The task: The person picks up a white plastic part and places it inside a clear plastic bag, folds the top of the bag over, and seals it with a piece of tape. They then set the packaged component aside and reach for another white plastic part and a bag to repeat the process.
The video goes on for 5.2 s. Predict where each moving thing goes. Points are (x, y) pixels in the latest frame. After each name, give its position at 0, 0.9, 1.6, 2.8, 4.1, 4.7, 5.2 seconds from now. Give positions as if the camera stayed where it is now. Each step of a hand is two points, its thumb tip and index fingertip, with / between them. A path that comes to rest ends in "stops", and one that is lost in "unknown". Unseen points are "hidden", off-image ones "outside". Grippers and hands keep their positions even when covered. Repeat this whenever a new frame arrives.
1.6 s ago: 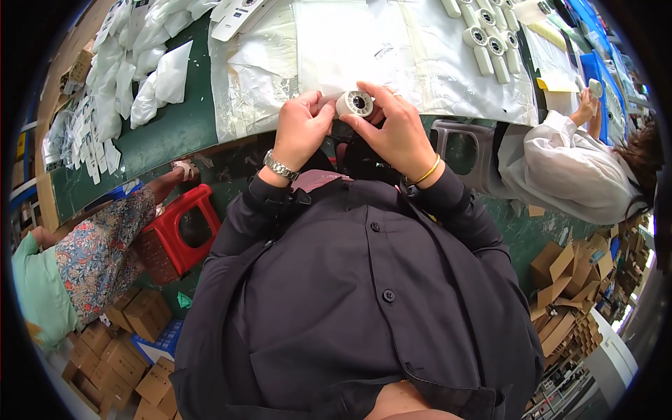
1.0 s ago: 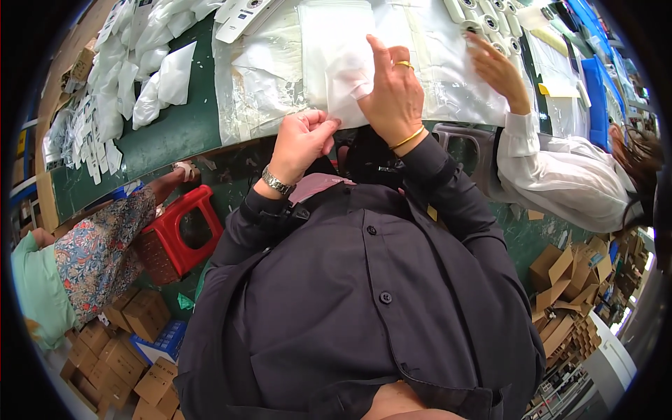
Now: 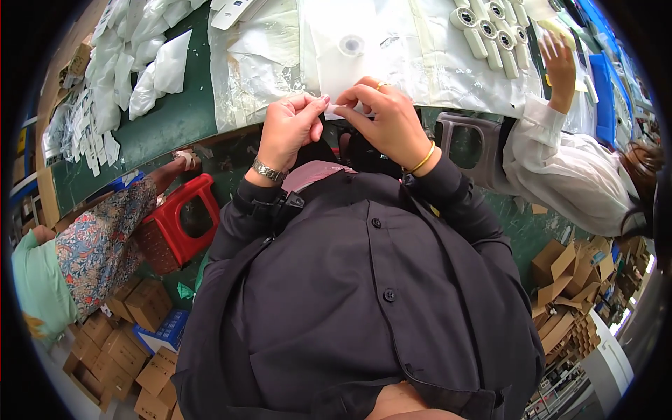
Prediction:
white plastic mini fan: (351, 44) (347, 47) (339, 52) (341, 61) hidden hidden hidden
white plastic mini fan: (469, 28) (469, 28) (469, 28) (469, 28) (469, 28) (442, 49) (438, 49)
frosted plastic bag: (349, 58) (343, 56) (337, 63) (344, 66) (171, 43) (176, 45) (176, 45)
left hand: (326, 95)/(328, 111) (310, 98)/(313, 114) (306, 102)/(323, 84) (319, 53)/(302, 55) (185, 55)/(173, 50) (311, 82)/(309, 64) (342, 98)/(343, 81)
right hand: (341, 110)/(346, 101) (390, 100)/(393, 100) (369, 101)/(353, 88) (378, 59)/(388, 66) (441, 46)/(447, 44) (453, 48)/(453, 34) (422, 52)/(442, 39)

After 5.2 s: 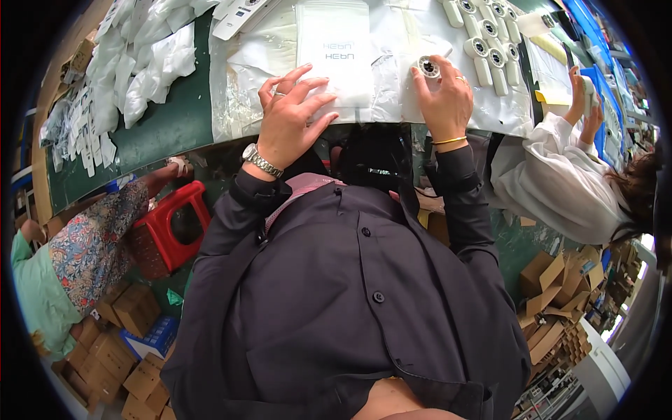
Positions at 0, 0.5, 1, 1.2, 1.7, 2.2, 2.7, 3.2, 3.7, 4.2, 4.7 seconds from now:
white plastic mini fan: (427, 68) (395, 79) (373, 104) (372, 107) (360, 117) (349, 131) (340, 121) (342, 112) (348, 111) (332, 87) hidden
frosted plastic bag: (334, 55) (334, 55) (334, 55) (333, 68) (326, 72) (316, 67) (310, 69) (308, 68) (313, 68) (317, 77) (324, 77)
left hand: (333, 114)/(334, 98) (330, 108)/(331, 98) (334, 105)/(333, 101) (334, 102)/(331, 98) (332, 105)/(329, 102) (322, 92)/(320, 88) (325, 95)/(327, 87) (311, 91)/(310, 80) (330, 113)/(330, 119) (331, 121)/(339, 132) (324, 124)/(327, 129)
right hand: (411, 71)/(432, 58) (392, 97)/(404, 73) (372, 129)/(392, 99) (371, 132)/(391, 104) (363, 140)/(381, 110) (356, 155)/(360, 119) (342, 141)/(350, 86) (349, 135)/(348, 96) (349, 128)/(355, 90) (342, 103)/(352, 70) (363, 112)/(372, 81)

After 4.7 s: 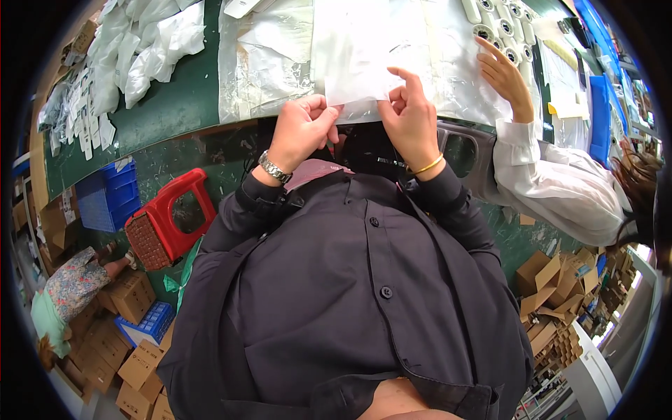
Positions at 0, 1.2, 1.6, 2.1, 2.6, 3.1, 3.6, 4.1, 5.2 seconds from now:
white plastic mini fan: hidden (359, 57) (359, 56) (349, 60) (345, 61) (346, 64) (344, 76) hidden hidden
frosted plastic bag: (355, 59) (357, 63) (358, 63) (342, 76) (339, 75) (345, 67) (344, 78) (348, 73) (234, 19)
left hand: (339, 110)/(342, 115) (329, 102)/(332, 120) (326, 101)/(328, 115) (298, 109)/(299, 117) (299, 101)/(309, 80) (316, 85)/(317, 80) (320, 61)/(315, 64) (326, 59)/(317, 63) (238, 34)/(224, 32)
right hand: (380, 101)/(391, 70) (332, 122)/(341, 114) (347, 119)/(351, 114) (440, 105)/(446, 99) (382, 107)/(375, 86) (364, 91)/(373, 91) (368, 71)/(375, 75) (371, 65)/(378, 70) (402, 69)/(406, 64)

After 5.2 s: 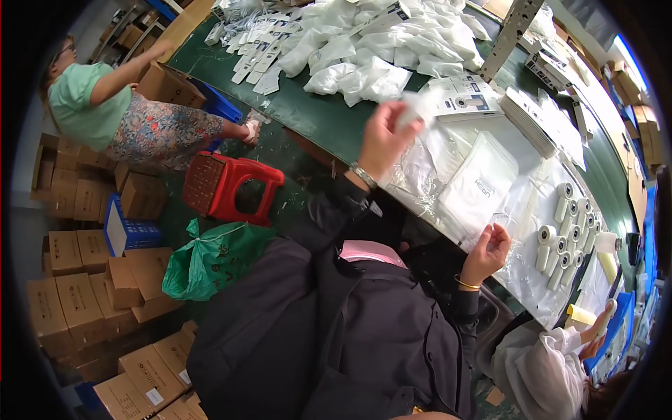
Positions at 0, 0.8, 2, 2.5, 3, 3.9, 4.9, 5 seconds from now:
white plastic mini fan: (545, 243) (545, 243) (518, 242) (514, 246) (477, 233) (462, 244) (472, 244) (471, 244)
frosted plastic bag: (420, 108) (357, 69) stops
left hand: (419, 122)/(409, 110) (417, 172)/(423, 161) (456, 224)/(462, 207) (445, 216)/(455, 203) (450, 217)/(455, 210) (457, 203)/(454, 200) (453, 218)/(452, 213) (453, 219)/(452, 213)
right hand: (489, 227)/(494, 225) (508, 235)/(515, 228) (514, 251)/(525, 237) (501, 254)/(518, 241) (463, 247)/(484, 237) (446, 262)/(468, 256) (456, 256)/(477, 255) (455, 256)/(476, 256)

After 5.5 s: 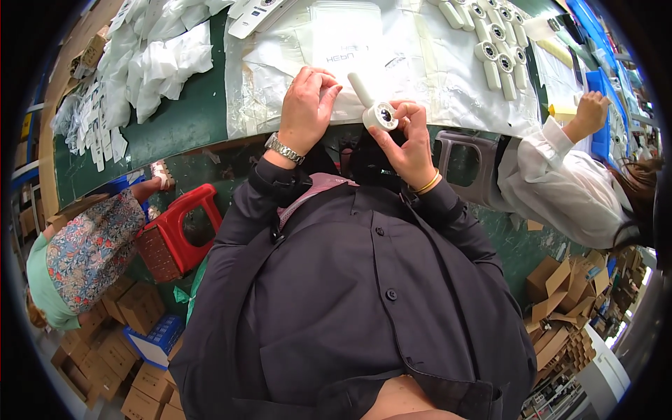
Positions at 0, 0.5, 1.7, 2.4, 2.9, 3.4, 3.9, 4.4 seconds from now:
white plastic mini fan: (375, 108) (364, 126) (354, 88) (353, 58) (354, 60) stops
frosted plastic bag: (344, 59) (337, 63) (344, 69) (349, 70) (348, 76) stops
left hand: (339, 90)/(332, 88) (340, 84)/(332, 81) (334, 117)/(341, 120) (328, 122)/(329, 128) (326, 110)/(325, 124) stops
right hand: (372, 129)/(393, 114) (366, 145)/(386, 125) (360, 104)/(366, 72) (383, 115)/(385, 99) (362, 123)/(364, 116) (330, 129)/(337, 120) (341, 131)/(349, 123) (329, 136)/(338, 127)

